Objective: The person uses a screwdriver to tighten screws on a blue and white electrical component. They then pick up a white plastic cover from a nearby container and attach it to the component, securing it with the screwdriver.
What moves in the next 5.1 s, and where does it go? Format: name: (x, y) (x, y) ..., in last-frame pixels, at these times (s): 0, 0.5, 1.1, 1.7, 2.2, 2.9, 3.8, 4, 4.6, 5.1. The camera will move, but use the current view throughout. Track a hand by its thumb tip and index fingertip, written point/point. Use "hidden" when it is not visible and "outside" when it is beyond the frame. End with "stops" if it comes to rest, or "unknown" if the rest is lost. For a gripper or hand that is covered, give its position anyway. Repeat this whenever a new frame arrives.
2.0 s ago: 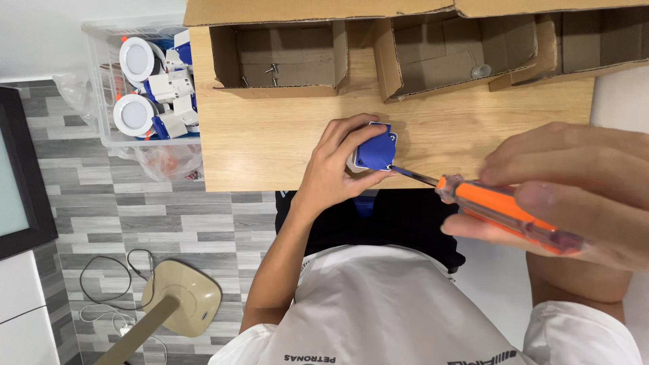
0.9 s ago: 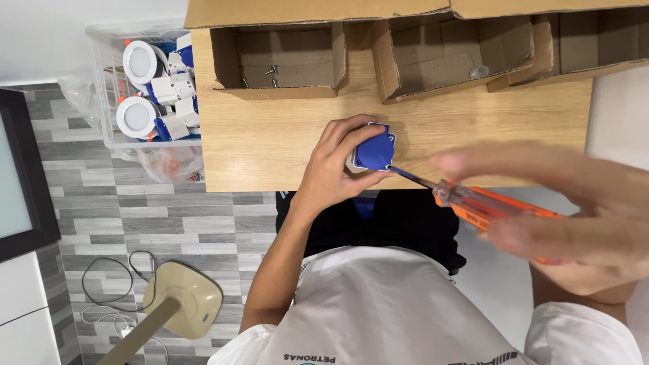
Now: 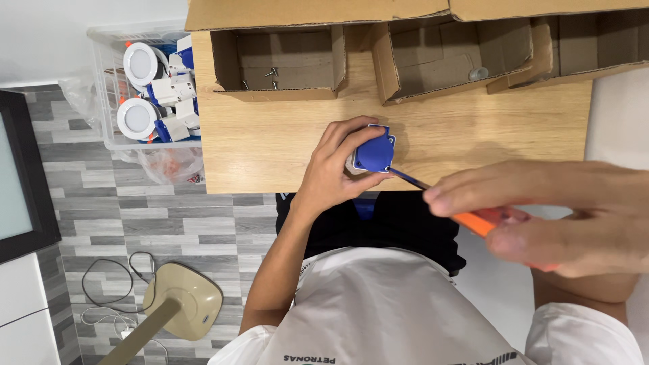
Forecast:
orange-handled screwdriver: (472, 217) (467, 211) (468, 211) (473, 224) (464, 209) (462, 201) (469, 216) (464, 214) (466, 205) (458, 199)
right hand: (507, 241)/(441, 212) (471, 239)/(469, 221) (511, 235)/(468, 202) (507, 256)/(447, 220) (495, 242)/(450, 190) (502, 230)/(467, 187) (490, 228)/(430, 206) (495, 219)/(442, 202) (488, 204)/(426, 197) (479, 218)/(432, 160)

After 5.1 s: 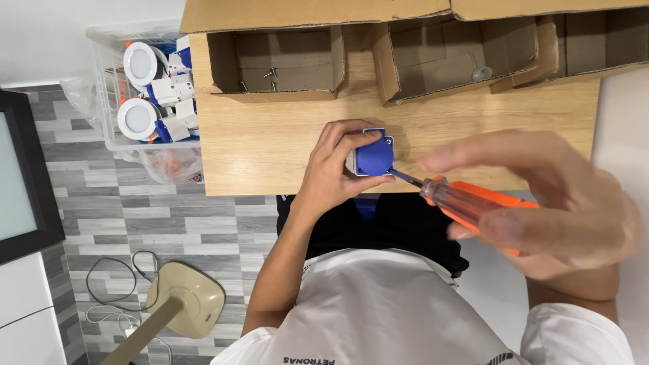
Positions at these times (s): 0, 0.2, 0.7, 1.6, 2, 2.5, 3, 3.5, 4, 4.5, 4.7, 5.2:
orange-handled screwdriver: (458, 203) (461, 211) (456, 204) (460, 205) (463, 197) (461, 217) (452, 210) (470, 215) (411, 145) (360, 86) (358, 85) (418, 99)
blue and white electrical socket: (372, 155) (372, 155) (373, 156) (373, 155) (373, 156) (374, 157) (375, 157) (377, 159) (380, 162) (385, 153) stops
small metal screw: (273, 72) (273, 72) (273, 72) (273, 72) (273, 72) (273, 72) (273, 72) (273, 72) (273, 72) (273, 72) (273, 72) (298, 67)
left hand: (396, 179)/(378, 136) (397, 180)/(377, 136) (397, 181)/(378, 136) (397, 178)/(378, 136) (398, 179)/(377, 137) (398, 179)/(378, 137) (398, 167)/(370, 138) (399, 164)/(366, 140) (404, 173)/(373, 139) (396, 163)/(389, 134) (397, 163)/(389, 132) (408, 172)/(383, 132)
right hand: (480, 223)/(433, 163) (486, 213)/(430, 192) (476, 221)/(410, 172) (479, 209)/(423, 187) (464, 232)/(446, 184) (499, 223)/(441, 204) (454, 251)/(464, 194) (468, 255)/(484, 188) unknown

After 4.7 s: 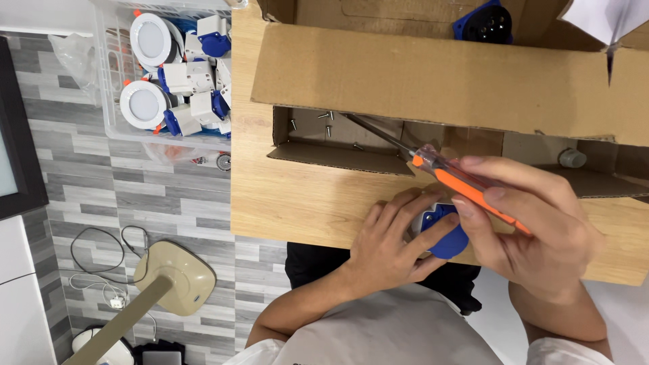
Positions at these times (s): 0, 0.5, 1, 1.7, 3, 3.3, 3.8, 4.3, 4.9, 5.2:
orange-handled screwdriver: (438, 168) (509, 201) (590, 288) (538, 303) (427, 335) outside (391, 357) outside outside outside
small metal screw: (332, 116) (364, 124) (411, 198) (380, 253) hidden (411, 306) (422, 253) (435, 265) (439, 270) (440, 269)
left hand: (454, 243)/(456, 214) (466, 259)/(451, 217) (402, 256)/(393, 221) (386, 272)/(384, 270) (438, 343)/(444, 325) outside outside/(393, 316) outside outside outside
right hand: (465, 199)/(490, 198) (561, 240)/(609, 245) outside (607, 339)/(641, 335) (434, 307)/(464, 263) (426, 257)/(449, 227) (431, 242)/(447, 226) stops

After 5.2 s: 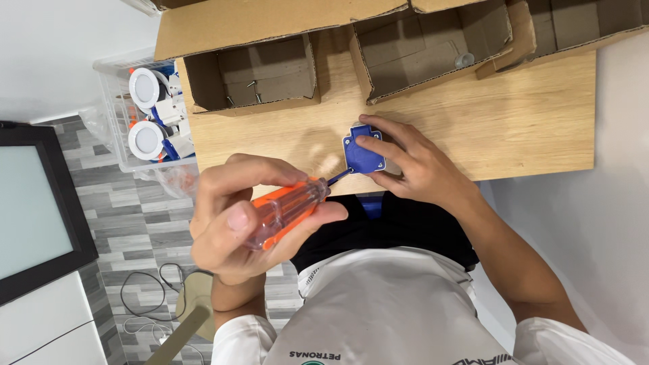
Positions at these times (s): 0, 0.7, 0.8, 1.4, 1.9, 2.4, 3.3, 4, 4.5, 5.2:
orange-handled screwdriver: (299, 203) (302, 211) (302, 212) (305, 215) (313, 216) (321, 221) (327, 217) (327, 220) (331, 218) (343, 235)
left hand: (340, 208)/(244, 216) (316, 205)/(269, 215) (316, 207)/(271, 218) (301, 232)/(324, 194) (288, 254)/(313, 188) (285, 257)/(325, 183) (320, 238)/(308, 200) (327, 229)/(314, 210) (318, 237)/(314, 181) (345, 229)/(337, 211)

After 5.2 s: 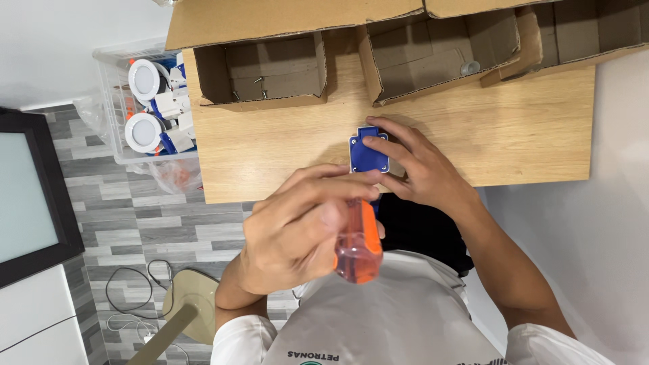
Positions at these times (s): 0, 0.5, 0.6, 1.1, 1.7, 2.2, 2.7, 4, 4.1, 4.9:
orange-handled screwdriver: (357, 231) (357, 234) (359, 236) (351, 227) (353, 226) (361, 230) (354, 208) (351, 221) (355, 219) (358, 222)
left hand: (358, 225)/(353, 207) (385, 225)/(359, 193) (381, 220)/(359, 194) (376, 231)/(358, 180) (332, 202)/(366, 174) (352, 194)/(361, 182) (356, 200)/(370, 162) (358, 201)/(350, 170) (341, 192)/(354, 174) (351, 197)/(348, 177)

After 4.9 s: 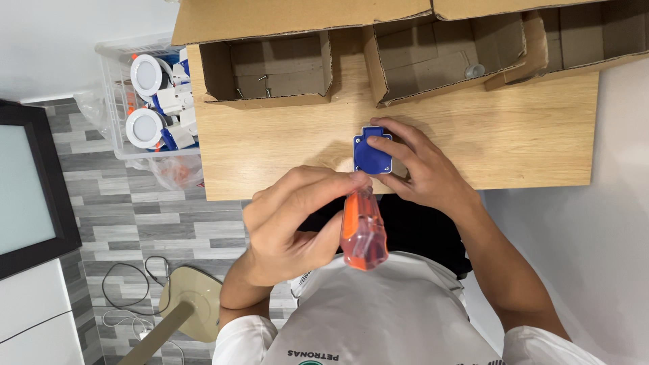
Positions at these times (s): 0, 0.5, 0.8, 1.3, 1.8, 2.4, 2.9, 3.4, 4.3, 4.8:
orange-handled screwdriver: (362, 221) (364, 216) (376, 231) (365, 212) (308, 245) (325, 138) (323, 138) stops
blue and white electrical socket: (372, 152) (372, 150) (372, 151) (372, 148) (372, 152) (419, 170) (399, 180) (389, 175) (385, 174) (381, 179)
left hand: (355, 197)/(353, 176) (355, 198)/(370, 170) (359, 194)/(369, 182) (345, 188)/(379, 170) (316, 206)/(317, 188) (330, 142)/(336, 127) (343, 145)/(346, 128) (379, 193)/(375, 146) (384, 206)/(377, 157) (385, 221)/(367, 140)
right hand: (375, 170)/(371, 139) (373, 171)/(370, 138) (373, 171)/(370, 138) (374, 170)/(370, 139) (370, 171)/(371, 137) (400, 192)/(426, 139) (386, 199)/(402, 154) (383, 201)/(394, 152) (389, 214)/(405, 139) (378, 198)/(388, 165)

